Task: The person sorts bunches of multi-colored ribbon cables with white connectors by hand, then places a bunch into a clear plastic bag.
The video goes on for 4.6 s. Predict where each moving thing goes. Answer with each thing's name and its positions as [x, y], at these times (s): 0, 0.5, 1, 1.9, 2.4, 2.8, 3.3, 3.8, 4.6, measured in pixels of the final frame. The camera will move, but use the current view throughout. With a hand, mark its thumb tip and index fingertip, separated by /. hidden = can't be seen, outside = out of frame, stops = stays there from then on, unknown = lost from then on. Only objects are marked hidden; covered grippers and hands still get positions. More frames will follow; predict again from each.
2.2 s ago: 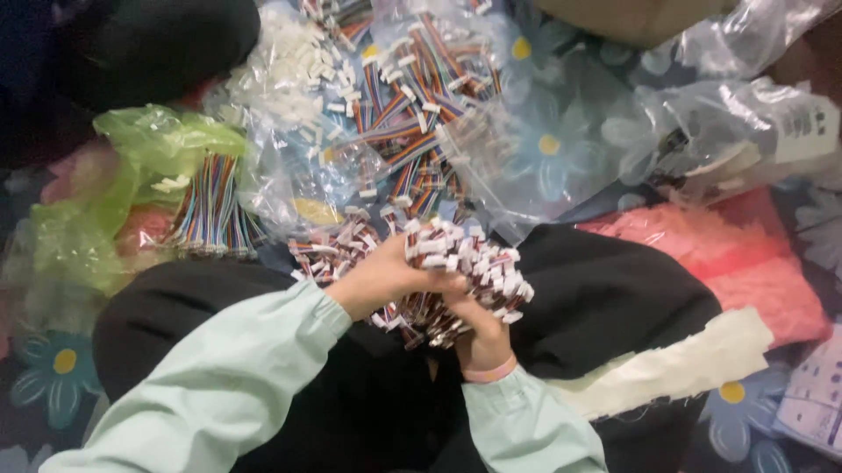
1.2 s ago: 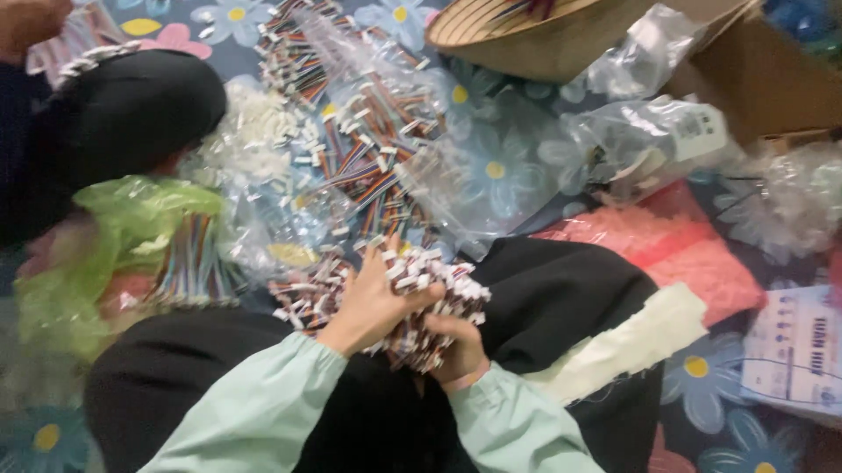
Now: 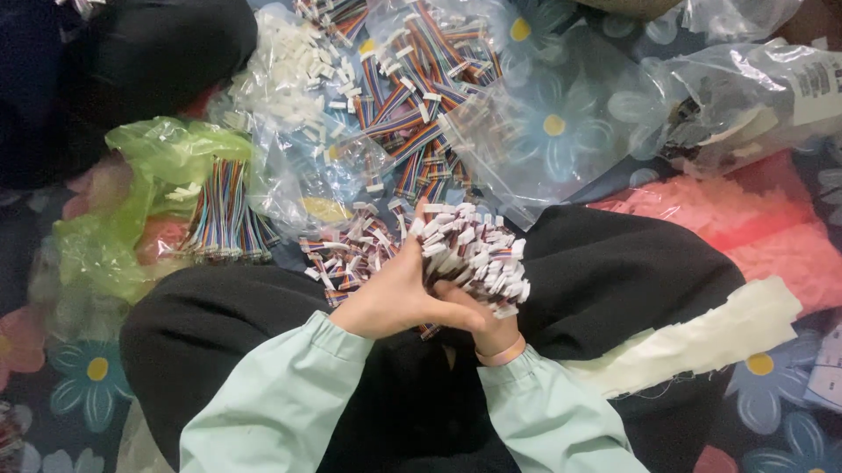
large bunch of ribbon cables: [471, 259] [468, 254] [462, 247] [429, 189] [480, 184] [486, 213] [479, 227] [479, 232] [500, 193]
clear plastic zip bag: [539, 131] [539, 131] [539, 131] [564, 107] [546, 122] [602, 109] [613, 123] [542, 130] [487, 203]
left hand: [490, 326]/[429, 192] [500, 318]/[434, 180] [489, 318]/[434, 200] [451, 215]/[445, 182] [498, 228]/[494, 184] [510, 255]/[509, 216] [520, 268]/[473, 221] [522, 243]/[505, 218] [550, 168]/[541, 185]
right hand: [444, 294]/[444, 257] [420, 289]/[426, 242] [404, 314]/[426, 231] [515, 166]/[554, 109] [531, 188]/[538, 176] [537, 156]/[527, 128] [480, 239]/[473, 202] [551, 287]/[530, 246] [505, 345]/[489, 278]

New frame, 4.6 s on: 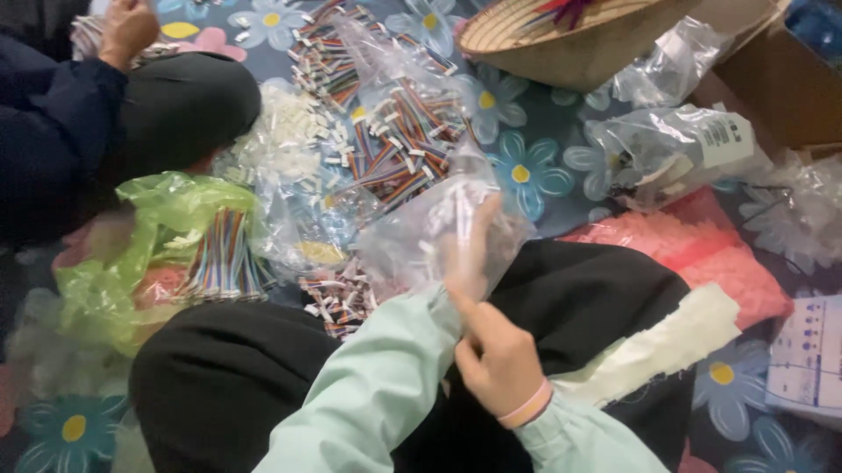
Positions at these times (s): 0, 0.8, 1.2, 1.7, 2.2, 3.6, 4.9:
large bunch of ribbon cables: [458, 230] [502, 190] [521, 191] [510, 194] stops
clear plastic zip bag: [445, 234] [510, 191] [552, 178] [515, 184] stops
smaller bunch of ribbon cables: hidden hidden hidden [429, 290] [439, 294] [432, 303] [438, 326]
left hand: [493, 205]/[489, 221] [490, 185]/[481, 154] [423, 270]/[413, 277] [443, 292]/[428, 289] [433, 287]/[444, 299] [431, 302]/[437, 308] [433, 339]/[431, 328]
right hand: [467, 344]/[448, 287] [575, 212]/[572, 155] [619, 214]/[614, 174] [548, 230]/[544, 198] [457, 273]/[454, 264] [446, 294]/[438, 294] [440, 303]/[439, 310]

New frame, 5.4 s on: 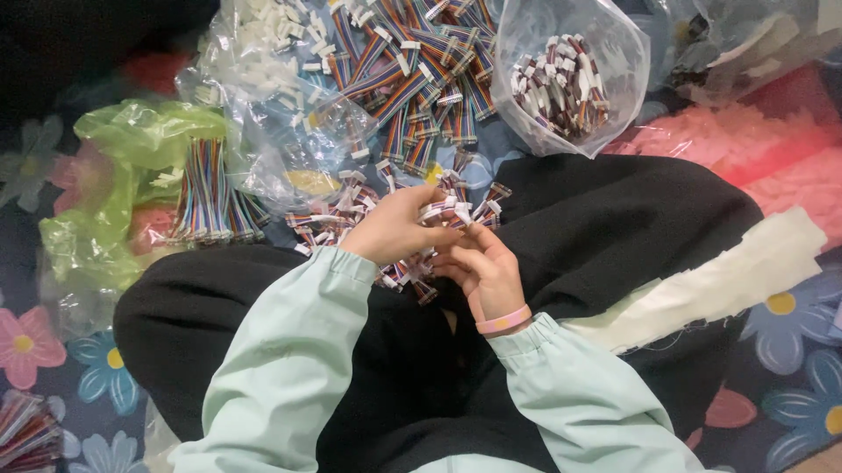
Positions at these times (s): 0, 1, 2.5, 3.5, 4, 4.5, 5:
smaller bunch of ribbon cables: [445, 221] [393, 207] [429, 220] [438, 224] [437, 224] [439, 227] [442, 236]
left hand: [453, 238]/[444, 218] [430, 198]/[419, 200] [428, 185]/[448, 195] [439, 210]/[446, 208] [428, 186]/[436, 208] [434, 208]/[439, 215] [449, 225]/[449, 223]
right hand: [454, 246]/[457, 225] [415, 260]/[419, 220] [473, 223]/[464, 217] [441, 242]/[448, 233] [455, 231]/[461, 215] [467, 232]/[462, 240] [463, 225]/[441, 233]

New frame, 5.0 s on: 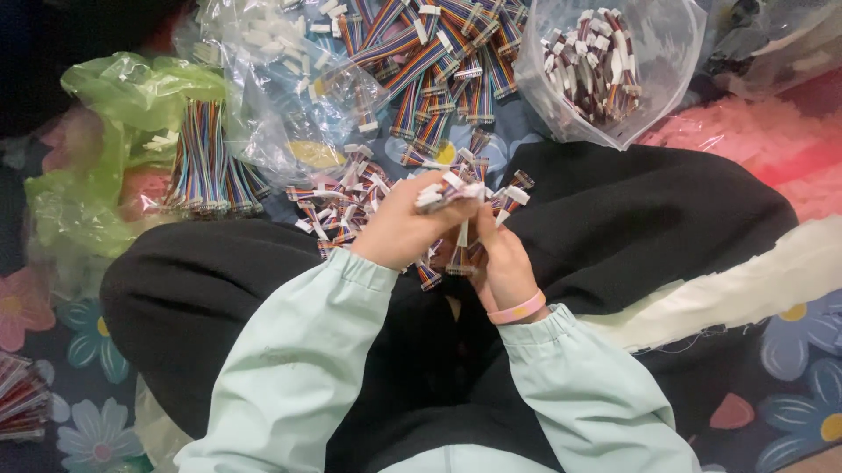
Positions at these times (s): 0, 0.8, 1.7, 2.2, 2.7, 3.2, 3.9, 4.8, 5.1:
smaller bunch of ribbon cables: [463, 217] [450, 304] [476, 259] [471, 260] [485, 254] [484, 244] [483, 252] [471, 274] [502, 242]
left hand: [473, 206]/[472, 204] [492, 268]/[492, 267] [450, 169]/[448, 161] [480, 171]/[475, 161] [448, 202]/[429, 184] [430, 197]/[416, 182] [475, 298]/[454, 252] [428, 228]/[438, 236] [346, 162]/[366, 178]
right hand: [486, 206]/[461, 213] [426, 307]/[423, 321] [448, 232]/[429, 237] [437, 225]/[443, 282] [481, 212]/[461, 197] [474, 209]/[466, 186] [454, 229]/[454, 215] [427, 257]/[425, 231] [466, 219]/[468, 195]

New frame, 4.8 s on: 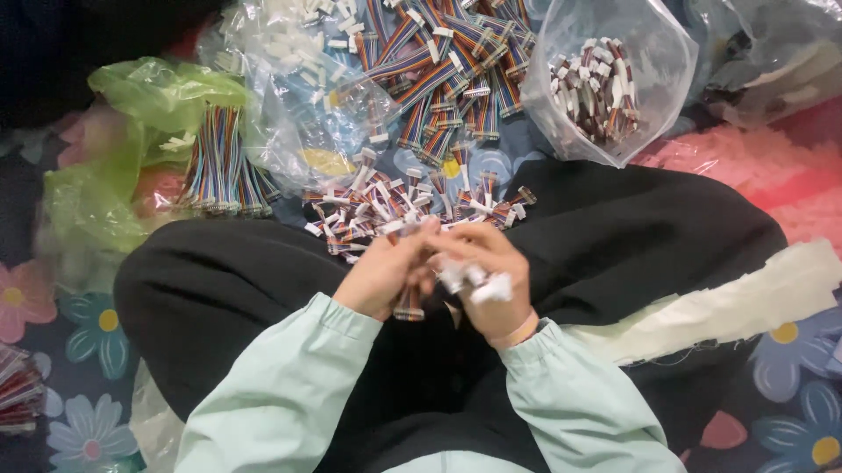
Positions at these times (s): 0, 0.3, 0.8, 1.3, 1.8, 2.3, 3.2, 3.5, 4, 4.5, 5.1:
smaller bunch of ribbon cables: [471, 280] [502, 251] [513, 247] [487, 247] [482, 252] [489, 251] [493, 252] [515, 251] [516, 244] [516, 245] [491, 242]
left hand: [432, 235]/[441, 243] [359, 169]/[377, 185] [414, 191]/[416, 179] [450, 217]/[441, 193] [445, 226]/[452, 197] [450, 220]/[454, 196] [455, 217]/[447, 218] [412, 172]/[410, 164] [444, 185]/[448, 179] [444, 232]/[438, 233] [473, 216]/[472, 206]
right hand: [430, 262]/[429, 237] [468, 228]/[471, 206] [495, 213]/[490, 195] [458, 237]/[456, 216] [450, 238]/[452, 238] [458, 234]/[460, 247] [456, 235]/[460, 244] [485, 222]/[479, 233] [500, 208]/[492, 209] [503, 208]/[497, 193] [479, 229]/[478, 205]

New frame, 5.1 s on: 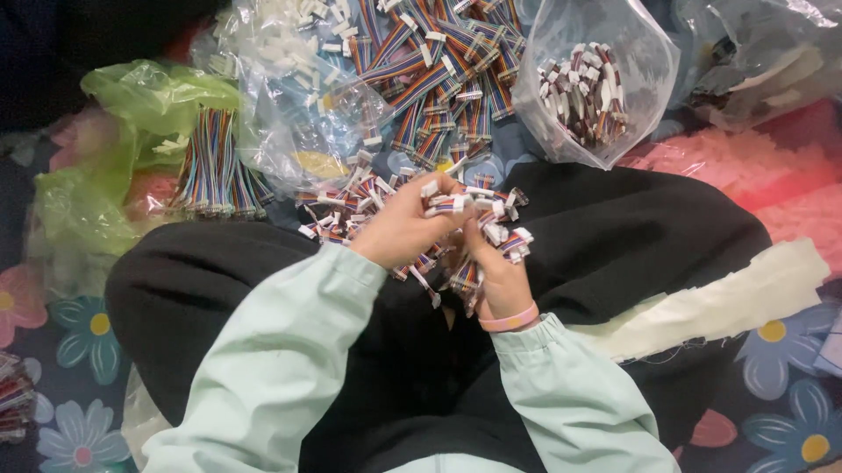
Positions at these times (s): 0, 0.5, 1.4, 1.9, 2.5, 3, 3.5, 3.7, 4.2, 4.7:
smaller bunch of ribbon cables: [484, 243] [469, 252] [480, 259] [467, 278] [493, 254] [481, 258] [461, 278] [460, 281] [527, 243] [511, 239]
left hand: [467, 217]/[466, 208] [489, 216]/[445, 206] [477, 203]/[484, 198] [457, 159]/[474, 175] [448, 188]/[438, 174] [493, 150]/[489, 145] [484, 162]/[493, 158] [468, 194]/[472, 194] [468, 191]/[458, 173] [460, 223]/[452, 221]
right hand: [472, 231]/[471, 207] [451, 250]/[453, 227] [447, 260]/[452, 256] [429, 286]/[437, 291] [464, 231]/[460, 227] [439, 270]/[447, 266] [420, 292]/[428, 287] [421, 297]/[430, 296] [516, 204]/[489, 229] [485, 216]/[482, 209]

